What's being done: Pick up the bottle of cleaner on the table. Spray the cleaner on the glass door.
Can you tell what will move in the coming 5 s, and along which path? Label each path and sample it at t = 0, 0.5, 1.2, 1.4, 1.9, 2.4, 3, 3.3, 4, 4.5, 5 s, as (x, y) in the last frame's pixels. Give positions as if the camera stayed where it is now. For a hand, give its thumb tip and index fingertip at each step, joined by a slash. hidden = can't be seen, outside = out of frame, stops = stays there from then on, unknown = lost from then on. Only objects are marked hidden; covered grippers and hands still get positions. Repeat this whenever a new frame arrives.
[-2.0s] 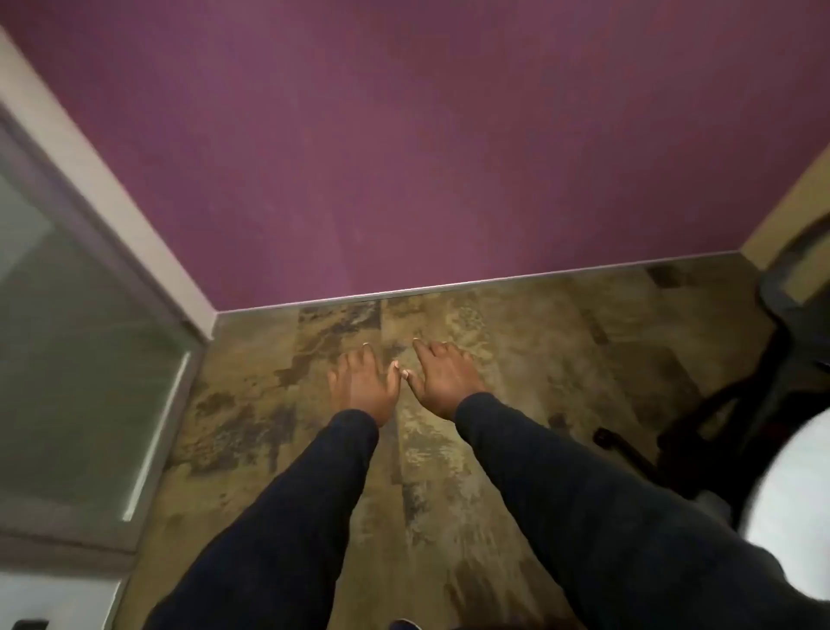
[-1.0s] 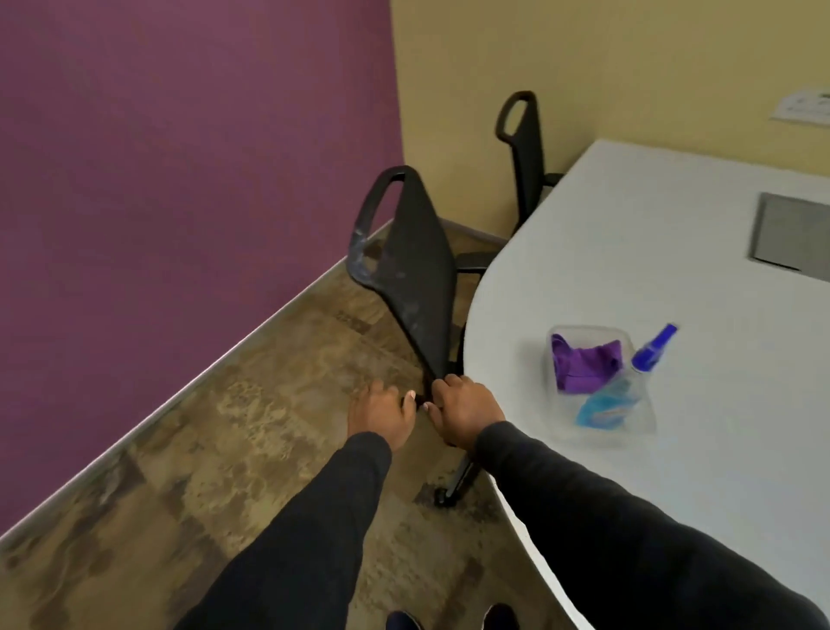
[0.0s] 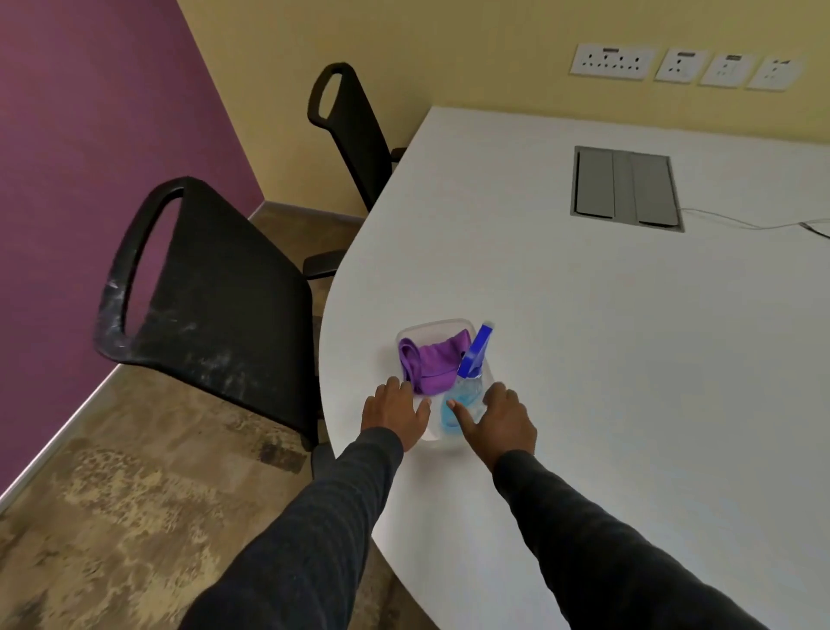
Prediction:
blue cleaner spray bottle: (464, 386) (463, 376) (373, 359) (258, 422) outside outside hidden hidden hidden hidden hidden
left hand: (427, 397)/(407, 385) (429, 400)/(408, 386) (331, 397)/(312, 394) (213, 443)/(198, 437) outside outside unknown
right hand: (450, 400)/(486, 392) (452, 357)/(470, 345) (328, 326)/(337, 332) (182, 400)/(190, 406) outside unknown

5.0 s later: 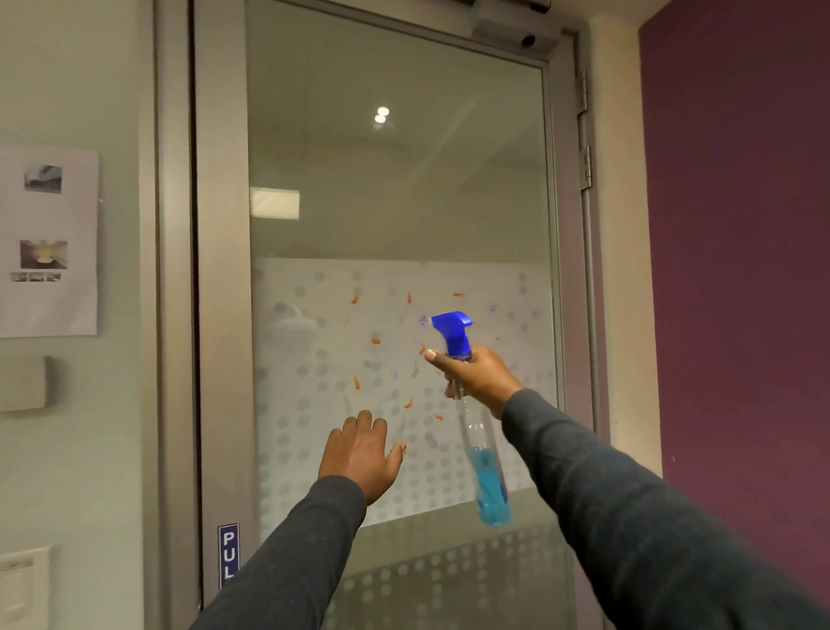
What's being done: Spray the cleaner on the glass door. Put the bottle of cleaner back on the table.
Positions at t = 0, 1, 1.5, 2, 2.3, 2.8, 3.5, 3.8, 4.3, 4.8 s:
blue cleaner spray bottle: (473, 422) (519, 557) (570, 626) outside hidden hidden hidden hidden hidden hidden
left hand: (398, 437)/(381, 425) (424, 512)/(399, 503) (442, 565)/(417, 555) outside outside unknown
right hand: (428, 354)/(441, 369) (480, 470)/(491, 484) (533, 514)/(541, 523) outside outside unknown

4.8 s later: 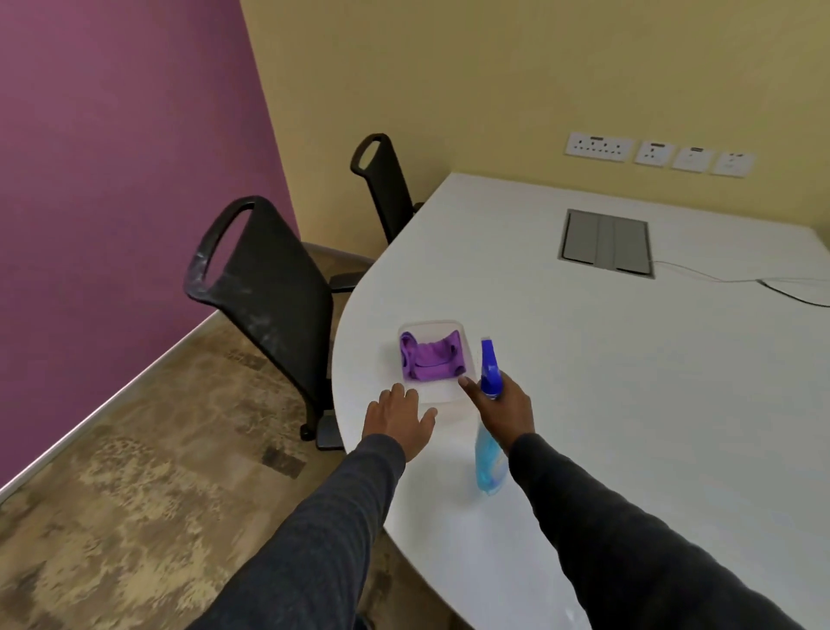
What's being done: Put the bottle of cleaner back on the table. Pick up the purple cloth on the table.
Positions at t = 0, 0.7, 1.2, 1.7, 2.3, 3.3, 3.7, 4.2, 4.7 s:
blue cleaner spray bottle: (490, 426) (513, 358) (508, 364) (514, 361) (514, 361) (514, 361) (514, 361) hidden hidden
purple cloth: (432, 357) (432, 357) (432, 357) (432, 357) (434, 359) (431, 318) (351, 350) (111, 444) outside
left hand: (431, 407)/(412, 399) (439, 372)/(425, 370) (441, 360)/(429, 356) (431, 355)/(423, 339) (421, 359)/(405, 326) (446, 341)/(416, 294) (351, 334)/(359, 343) (24, 435)/(65, 433) outside
right hand: (464, 377)/(476, 390) (505, 329)/(514, 343) (495, 342)/(527, 362) (433, 350)/(452, 351) (435, 345)/(461, 354) (431, 290)/(434, 301) (344, 320)/(339, 321) (112, 387)/(94, 393) outside

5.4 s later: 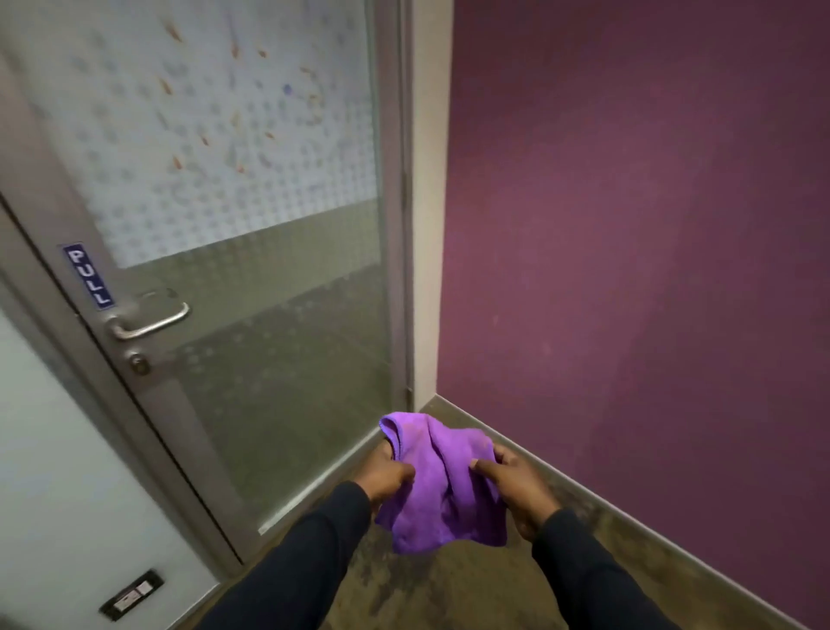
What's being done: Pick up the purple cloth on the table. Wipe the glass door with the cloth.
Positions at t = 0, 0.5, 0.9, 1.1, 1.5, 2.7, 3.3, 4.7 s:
purple cloth: (442, 481) (368, 399) (319, 344) (332, 286) (338, 260) (254, 230) (218, 223) (302, 164)
left hand: (410, 478)/(421, 454) (339, 402)/(348, 385) (289, 345)/(296, 335) (299, 277)/(307, 269) (311, 273)/(320, 251) (191, 233)/(182, 203) (145, 210)/(120, 167) (150, 205)/(114, 152)
right hand: (474, 468)/(466, 454) (400, 376)/(390, 363) (351, 325)/(341, 323) (355, 273)/(366, 286) (321, 259)/(321, 258) (248, 205)/(283, 205) (183, 208)/(228, 187) (272, 138)/(306, 134)

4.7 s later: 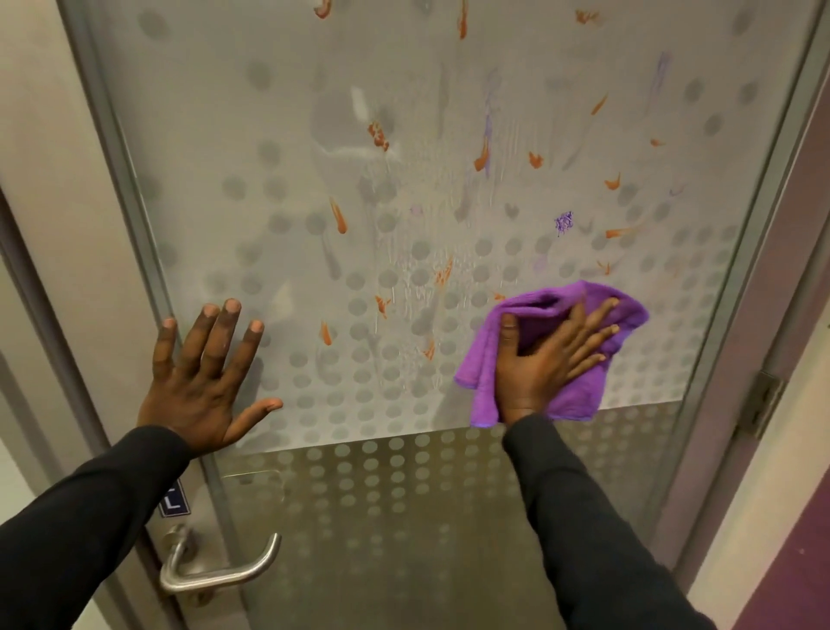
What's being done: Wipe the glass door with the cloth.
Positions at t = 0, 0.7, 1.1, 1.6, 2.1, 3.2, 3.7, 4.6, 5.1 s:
purple cloth: (551, 352) (541, 327) (537, 384) (400, 386) (651, 345) (425, 350) (375, 273) (315, 212) (316, 384)
left hand: (278, 389)/(251, 313) (276, 388)/(251, 316) (275, 387)/(250, 315) (273, 387)/(249, 317) (275, 388)/(249, 314) (276, 389)/(253, 315) (275, 392)/(252, 316) (182, 232)/(142, 145) (157, 196)/(116, 111)
right hand: (508, 308)/(578, 298) (511, 284)/(592, 287) (493, 351)/(571, 326) (350, 356)/(415, 317) (631, 308)/(698, 315) (380, 337)/(424, 281) (309, 233)/(388, 197) (229, 189)/(293, 122) (254, 383)/(277, 315)

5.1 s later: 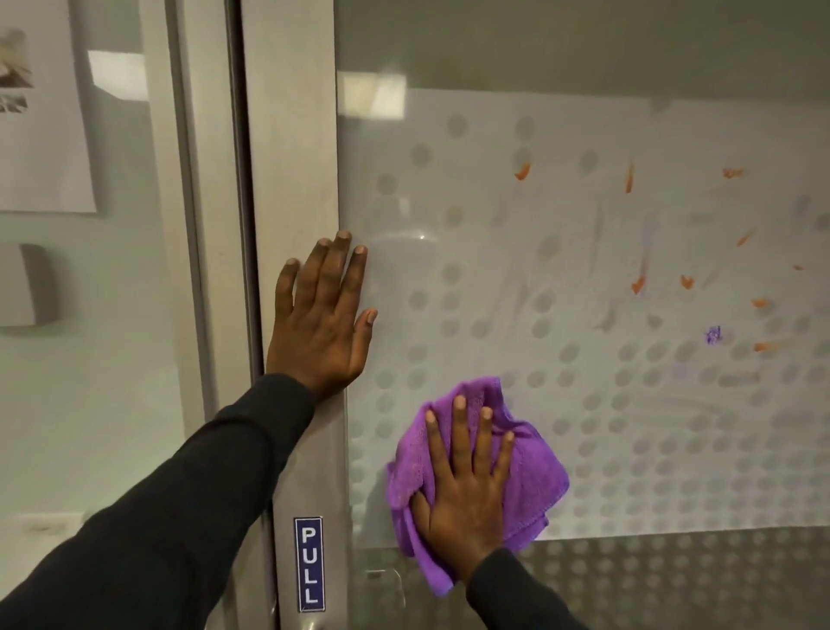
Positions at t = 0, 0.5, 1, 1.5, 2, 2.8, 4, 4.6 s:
purple cloth: (475, 481) (477, 242) (493, 396) (471, 411) (583, 316) (512, 229) (543, 395) (640, 262)
left hand: (368, 307)/(353, 245) (368, 306)/(354, 244) (368, 306)/(353, 243) (369, 306)/(355, 243) (372, 308)/(354, 243) (430, 229)/(399, 170) (437, 224)/(399, 157) (434, 225)/(399, 155)
right hand: (410, 474)/(439, 409) (411, 244)/(430, 175) (431, 405)/(432, 340) (406, 422)/(417, 354) (521, 328)/(521, 265) (438, 237)/(460, 156) (474, 386)/(507, 322) (575, 239)/(634, 177)

